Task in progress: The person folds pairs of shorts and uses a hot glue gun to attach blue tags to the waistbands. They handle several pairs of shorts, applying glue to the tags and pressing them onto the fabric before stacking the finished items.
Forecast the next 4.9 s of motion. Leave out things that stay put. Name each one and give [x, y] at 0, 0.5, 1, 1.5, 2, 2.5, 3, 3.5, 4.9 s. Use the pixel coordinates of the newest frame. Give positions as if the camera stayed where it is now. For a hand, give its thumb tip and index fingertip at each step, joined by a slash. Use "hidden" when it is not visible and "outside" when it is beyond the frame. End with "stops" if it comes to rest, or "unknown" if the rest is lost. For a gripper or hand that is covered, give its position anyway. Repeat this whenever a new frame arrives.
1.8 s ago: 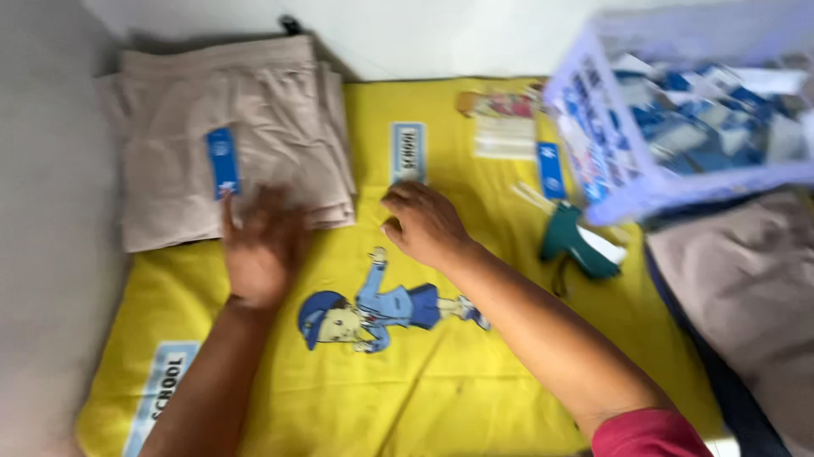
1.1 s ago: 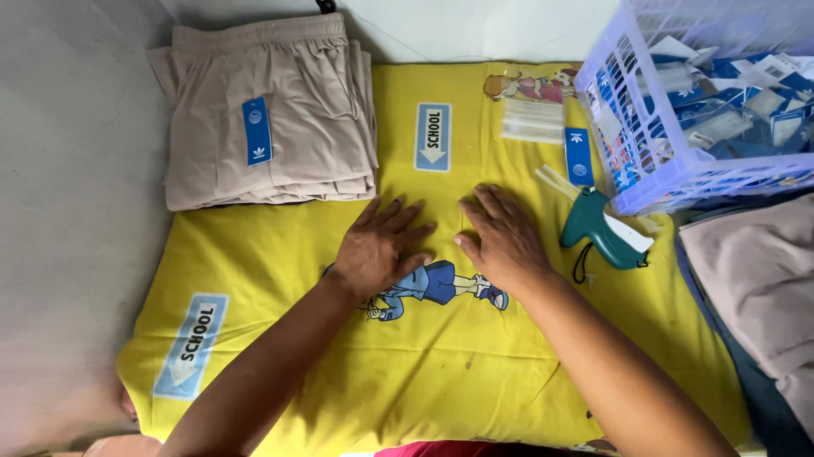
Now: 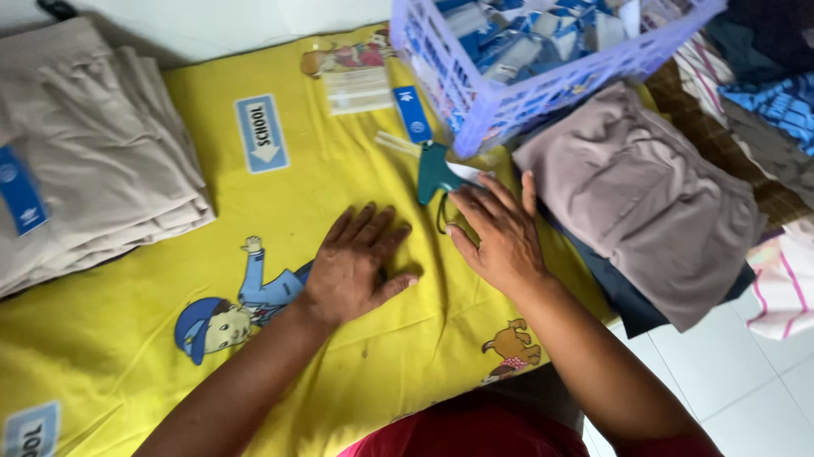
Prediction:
mauve shorts: [642, 203] [642, 203] [630, 216] [553, 240] [538, 273] [387, 267] [306, 234] [316, 227] [313, 229]
left hand: [418, 282]/[408, 229] [502, 250]/[505, 212] [570, 147]/[541, 141] [502, 207]/[490, 196] [490, 263]/[515, 241] [315, 304]/[308, 288] [192, 265]/[170, 248] [319, 233]/[293, 224] [300, 224]/[290, 217]
right hand: [447, 228]/[450, 192] [559, 218]/[566, 184] [591, 234]/[592, 205] [576, 239]/[583, 213] [576, 243]/[593, 211] [406, 230]/[407, 187] [293, 193]/[280, 143] [318, 214]/[312, 205] [297, 210]/[286, 210]

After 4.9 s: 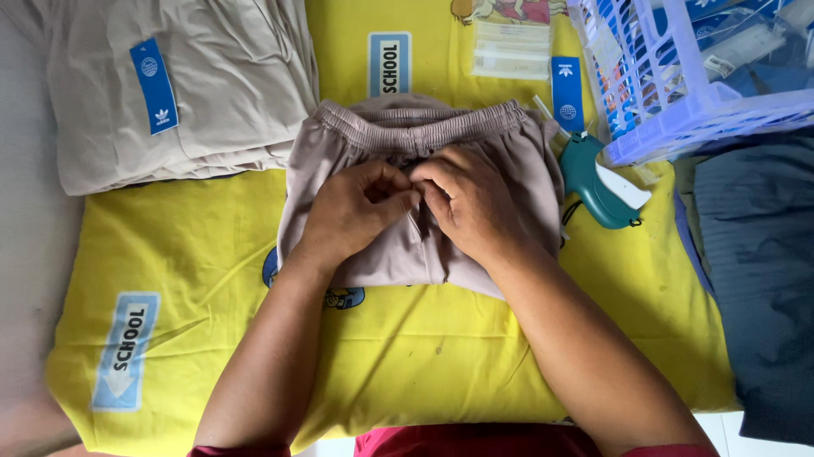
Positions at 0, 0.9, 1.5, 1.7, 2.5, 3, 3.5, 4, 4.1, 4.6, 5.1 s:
blue Adidas tag: [567, 93] [556, 60] [546, 32] [482, 109] [513, 46] [529, 34] [465, 107] [500, 71] [504, 62] [490, 74] [490, 74]
blue Adidas tag: hidden hidden hidden hidden hidden [501, 19] [517, 39] [529, 55] [548, 37] [560, 55] [434, 184]
left hand: [419, 198]/[410, 186] [392, 194]/[402, 190] [393, 186]/[395, 193] [394, 187]/[398, 185] [392, 190]/[396, 194] [391, 190]/[393, 195] [393, 189]/[397, 186] [388, 189]/[391, 195] [390, 190]/[392, 195] [390, 187]/[394, 190] [392, 188]/[400, 184]
right hand: [422, 182]/[412, 180] [556, 98]/[549, 76] [568, 50]/[565, 12] [488, 98]/[496, 95] [532, 34]/[532, 45] [544, 25]/[569, 37] [472, 113]/[479, 109] [508, 68]/[528, 89] [520, 51]/[545, 70] [559, 51]/[594, 52] [435, 176]/[456, 161]

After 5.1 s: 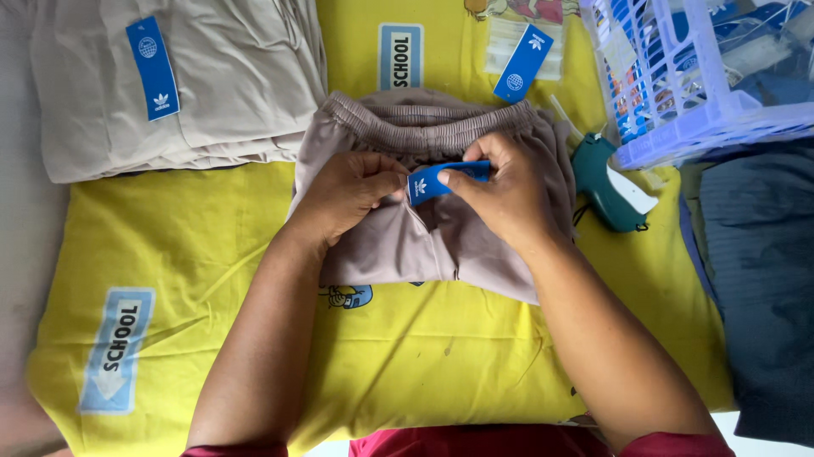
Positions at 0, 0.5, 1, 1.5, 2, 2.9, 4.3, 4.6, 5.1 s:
green tagging gun: [610, 184] [610, 184] [610, 184] [610, 184] [610, 184] [610, 184] [610, 184] [599, 168] [601, 172]
blue Adidas tag: [448, 180] [450, 193] [455, 159] [450, 165] [456, 162] [457, 162] [440, 181] [444, 189] [443, 189]
left hand: [406, 183]/[413, 179] [408, 186]/[415, 182] [407, 185]/[414, 181] [406, 183]/[411, 179] [418, 204]/[415, 182] [413, 205]/[408, 204] [401, 197]/[398, 187] [408, 197]/[405, 197] [406, 199]/[405, 201]
right hand: [449, 172]/[471, 157] [451, 191]/[449, 173] [450, 148]/[463, 153] [431, 173]/[439, 171] [435, 168]/[435, 180] [438, 170]/[431, 183] [444, 193]/[451, 166] [588, 175]/[596, 151] [593, 204]/[618, 154]

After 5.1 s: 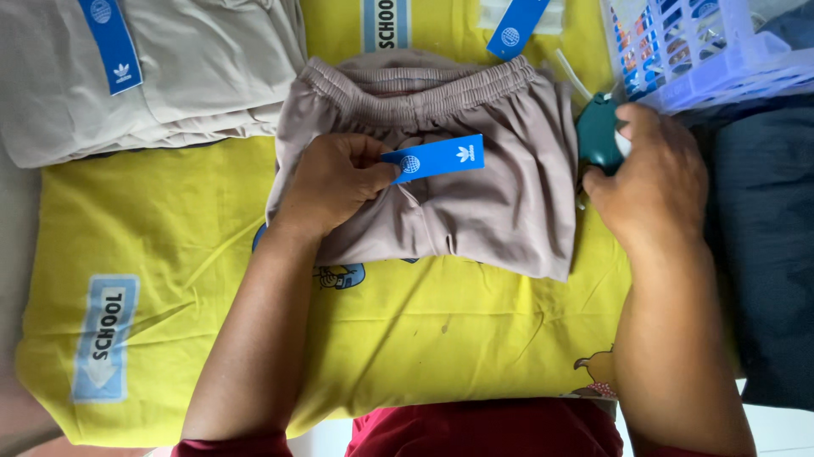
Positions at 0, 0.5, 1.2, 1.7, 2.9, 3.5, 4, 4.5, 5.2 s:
green tagging gun: [603, 135] [513, 158] [493, 158] [433, 158] [491, 126] [447, 153] [438, 125] [418, 120] [450, 193]
blue Adidas tag: [432, 159] [430, 151] [417, 157] [417, 173] [455, 145] [413, 161] [408, 148] [412, 153] [416, 150]
left hand: [393, 172]/[392, 173] [401, 166]/[392, 165] [402, 188]/[402, 148] [404, 184]/[384, 157] [392, 167]/[392, 142] [391, 143]/[400, 135] [399, 141]/[380, 166] [389, 144]/[390, 160] [384, 155]/[395, 144]
right hand: [594, 170]/[622, 114] [491, 178]/[487, 151] [471, 178]/[461, 136] [447, 170]/[420, 115] [472, 146]/[465, 92] [436, 169]/[426, 117] [412, 150]/[411, 101] [406, 147]/[408, 109] [438, 179]/[444, 155]

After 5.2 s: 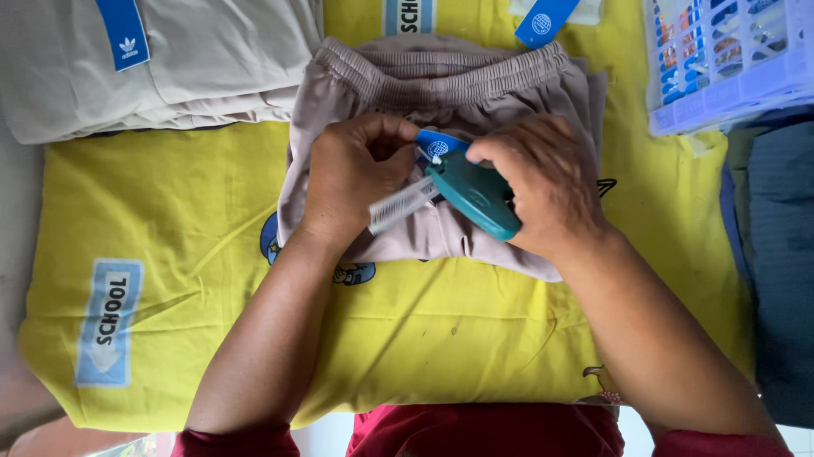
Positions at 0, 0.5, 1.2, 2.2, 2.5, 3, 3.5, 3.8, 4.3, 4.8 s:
green tagging gun: [474, 194] [472, 190] [468, 190] [458, 186] [459, 185] [476, 181] [479, 188] [482, 189] [484, 193] [484, 197]
blue Adidas tag: [441, 146] [439, 147] [438, 148] [443, 139] [449, 139] [458, 128] [453, 137] [453, 143] stops
left hand: [406, 149]/[418, 137] [416, 151]/[424, 143] [413, 150]/[420, 143] [416, 153]/[426, 136] [414, 152]/[435, 139] [420, 129]/[429, 125] [441, 156]/[440, 139] [441, 169]/[441, 148] [442, 172]/[444, 148] [443, 178]/[444, 150]
right hand: [463, 179]/[473, 154] [459, 170]/[471, 157] [463, 170]/[471, 160] [469, 155]/[460, 151] [467, 152]/[459, 150] [465, 146]/[476, 146] [456, 155]/[472, 155] [455, 159]/[468, 158] [453, 174]/[476, 167] [454, 174]/[473, 171]

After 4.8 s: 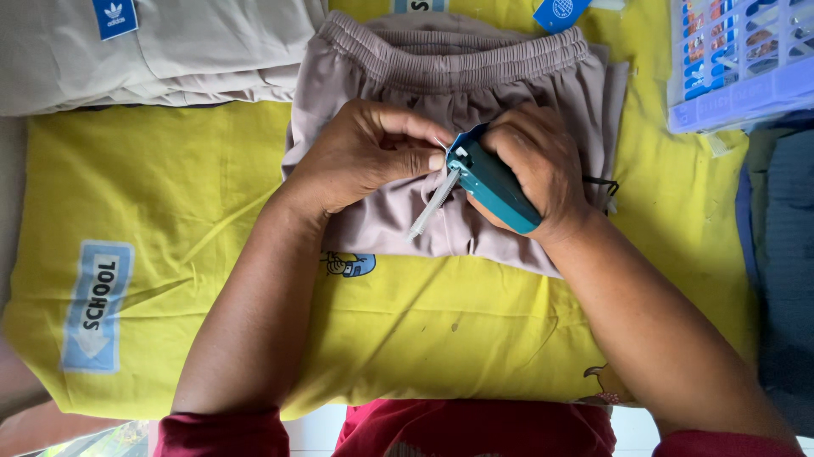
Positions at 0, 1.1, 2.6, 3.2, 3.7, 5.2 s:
mauve shorts: [452, 143] [453, 142] [449, 147] [443, 149] [431, 148] [444, 148]
green tagging gun: [496, 188] [495, 188] [549, 151] [524, 170] [566, 131] [517, 185]
blue Adidas tag: [469, 135] [467, 137] [470, 127] [462, 114] [468, 118] [469, 135]
left hand: [455, 167]/[457, 136] [446, 182]/[455, 141] [451, 126]/[470, 136] [452, 123]/[455, 128] [444, 126]/[445, 130] [438, 151]/[439, 130]
right hand: [466, 162]/[486, 160] [458, 168]/[481, 159] [500, 150]/[519, 115] [484, 152]/[495, 143] [508, 129]/[499, 125] [484, 157]/[501, 159]

